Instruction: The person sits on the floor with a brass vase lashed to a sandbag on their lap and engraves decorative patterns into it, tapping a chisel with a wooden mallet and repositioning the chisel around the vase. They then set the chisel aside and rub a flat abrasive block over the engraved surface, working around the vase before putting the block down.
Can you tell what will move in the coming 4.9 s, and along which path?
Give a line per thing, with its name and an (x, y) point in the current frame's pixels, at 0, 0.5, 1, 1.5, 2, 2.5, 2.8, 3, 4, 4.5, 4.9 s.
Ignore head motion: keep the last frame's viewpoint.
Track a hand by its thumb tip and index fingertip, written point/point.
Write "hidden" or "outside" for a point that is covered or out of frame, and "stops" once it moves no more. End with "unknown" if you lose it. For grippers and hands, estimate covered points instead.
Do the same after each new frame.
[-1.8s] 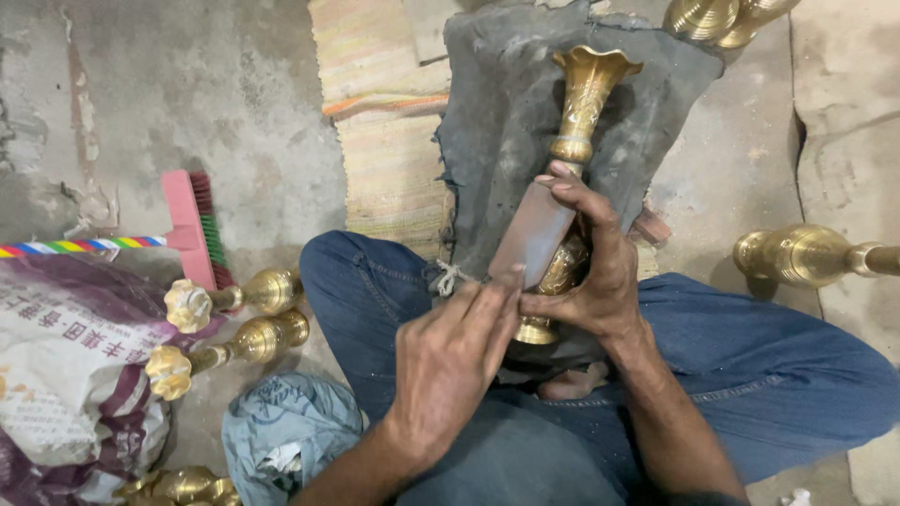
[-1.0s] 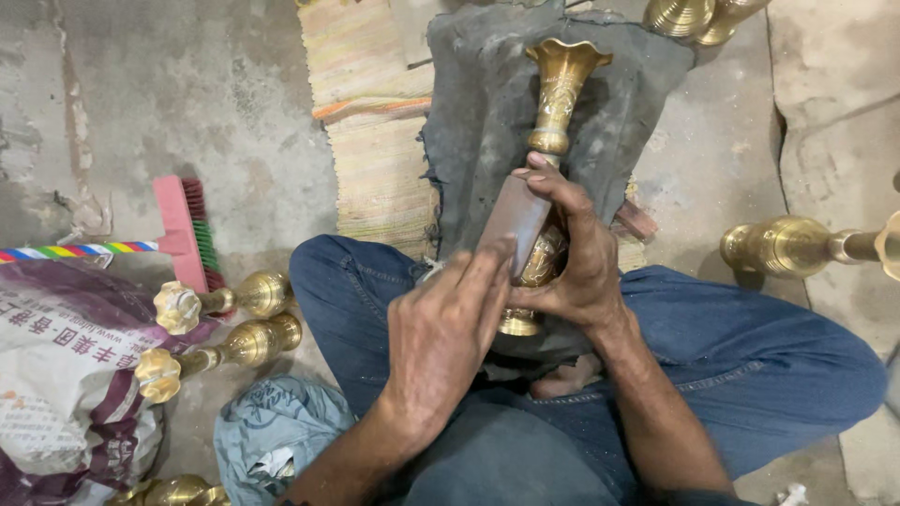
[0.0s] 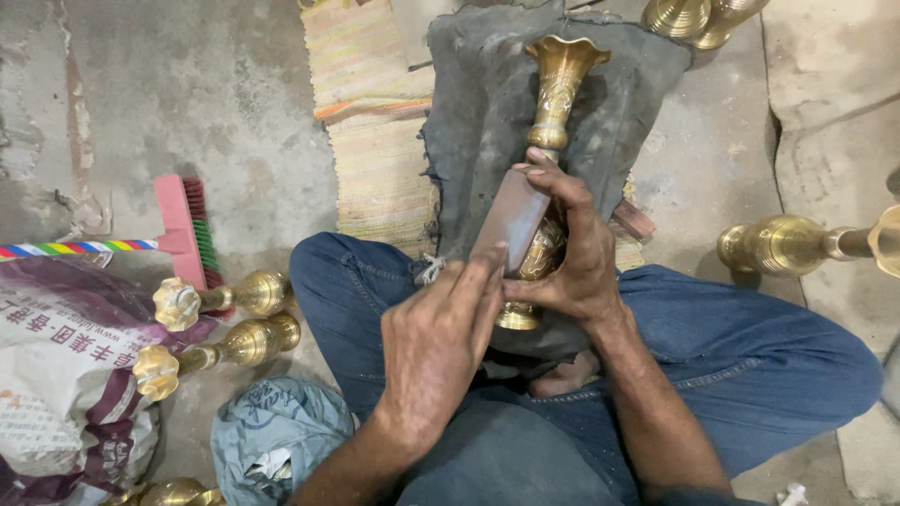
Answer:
rectangular brown-grey abrasive stone: (510, 222) (516, 214) (510, 220) (517, 208) (510, 220) (519, 204) (520, 198) (512, 219) (511, 220) (518, 209) (513, 221)
left hand: (503, 269)/(498, 237) (510, 266)/(504, 243) (508, 269)/(502, 237) (521, 261)/(511, 237) (512, 272)/(508, 237) (511, 263)/(503, 241) (525, 235)/(516, 205) (512, 262)/(503, 229) (505, 268)/(499, 234) (504, 251)/(496, 234) (508, 260)/(497, 243)

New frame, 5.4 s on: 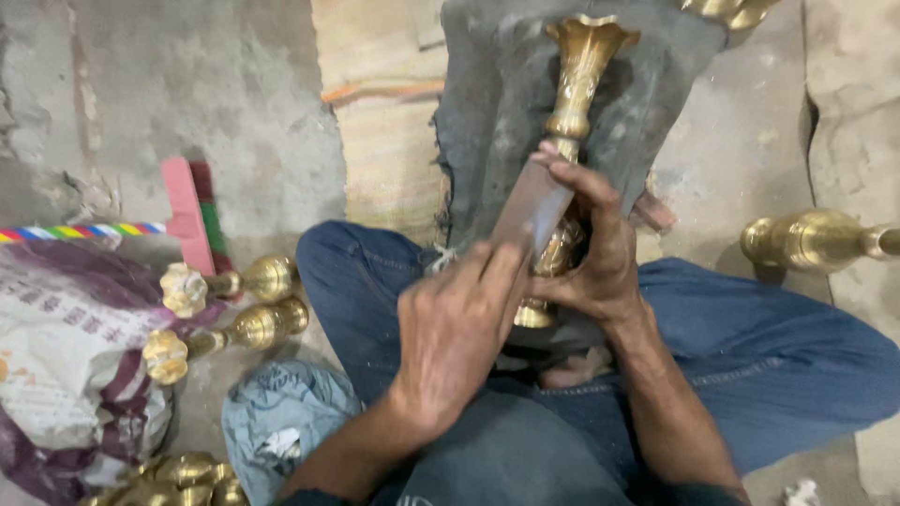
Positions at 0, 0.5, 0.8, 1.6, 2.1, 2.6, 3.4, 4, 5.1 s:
thin metal engraving chisel: hidden hidden (513, 240) (483, 286) (507, 240) (476, 282) (497, 241) hidden hidden
left hand: (526, 264)/(524, 229) (532, 226)/(529, 190) (495, 279)/(499, 243) (496, 297)/(513, 246) (508, 287)/(530, 230) (501, 278)/(515, 224) (514, 272)/(525, 225) (515, 278)/(528, 230) (520, 268)/(525, 231)

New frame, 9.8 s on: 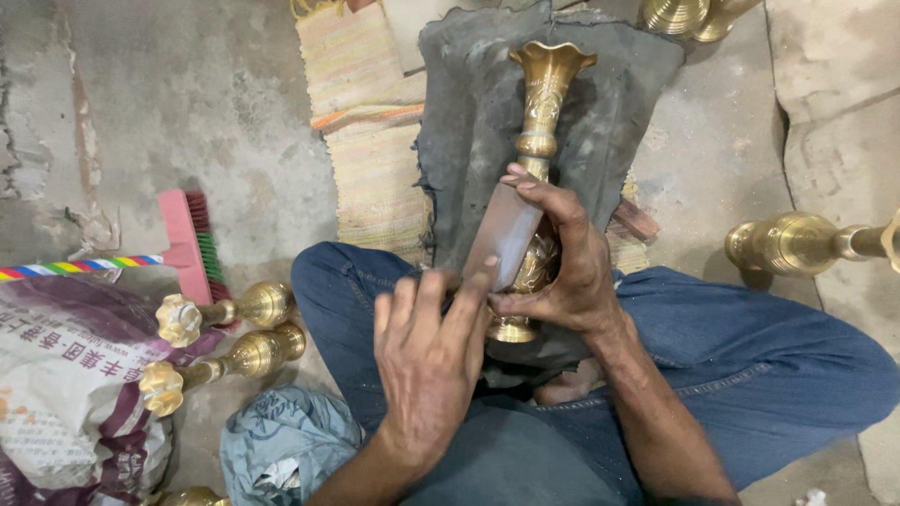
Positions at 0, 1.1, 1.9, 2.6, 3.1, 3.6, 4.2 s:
rectangular brown-grey abrasive stone: (503, 236) (508, 235) (508, 230) (511, 218) (502, 235) (509, 227) (502, 236)
thin metal engraving chisel: hidden (507, 238) hidden hidden hidden hidden (502, 264)
left hand: (493, 283)/(494, 237) (484, 277)/(491, 250) (498, 272)/(504, 232) (507, 265)/(507, 230) (497, 281)/(501, 240) (497, 272)/(499, 236) (496, 275)/(486, 257)

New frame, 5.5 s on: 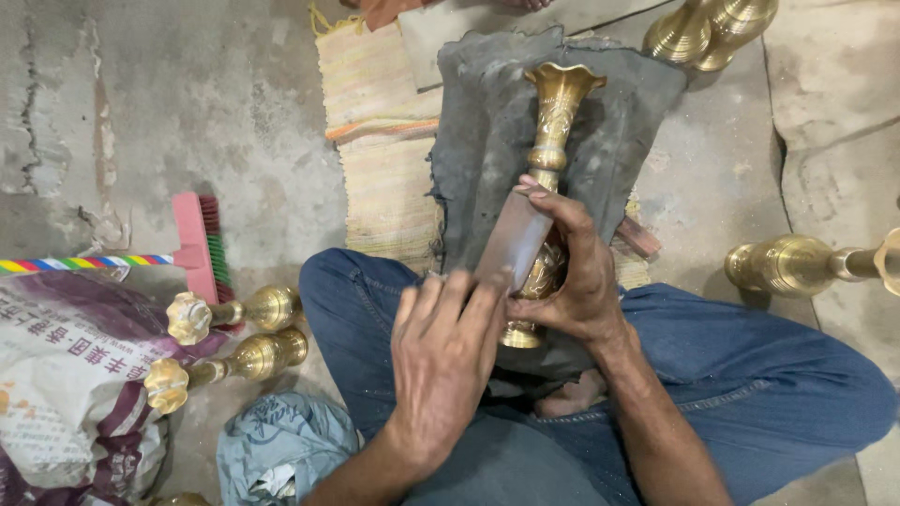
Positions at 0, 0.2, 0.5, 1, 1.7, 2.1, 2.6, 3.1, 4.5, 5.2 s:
left hand: (508, 287)/(507, 254) (515, 273)/(514, 242) (512, 278)/(512, 243) (508, 277)/(505, 250) (510, 279)/(509, 245) (508, 280)/(508, 247) (514, 272)/(508, 245) (508, 276)/(505, 243) (495, 285)/(501, 249) (513, 273)/(511, 235)

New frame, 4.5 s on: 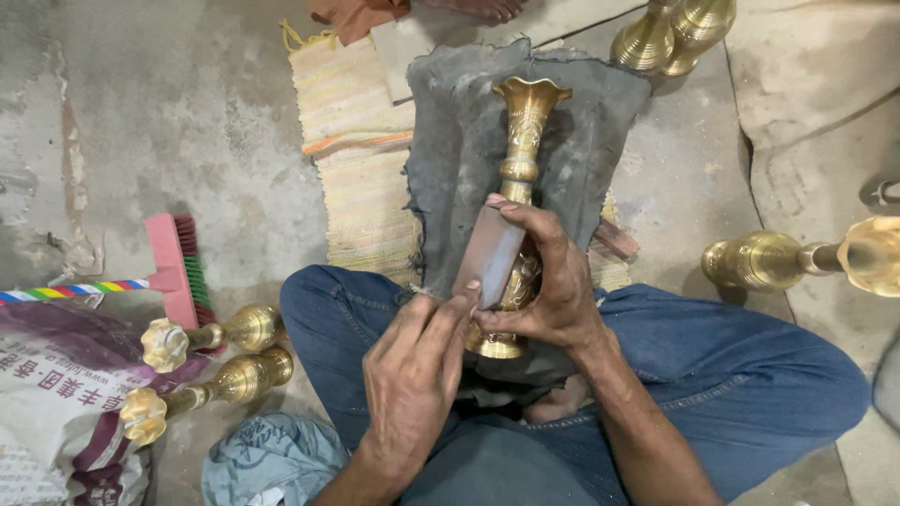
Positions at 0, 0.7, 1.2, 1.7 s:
left hand: (475, 299)/(479, 263) (493, 286)/(488, 249) (495, 283)/(487, 259) (495, 319)/(439, 261)
right hand: (470, 318)/(511, 212) (466, 321)/(510, 213) (467, 319)/(509, 215) (461, 308)/(526, 245)

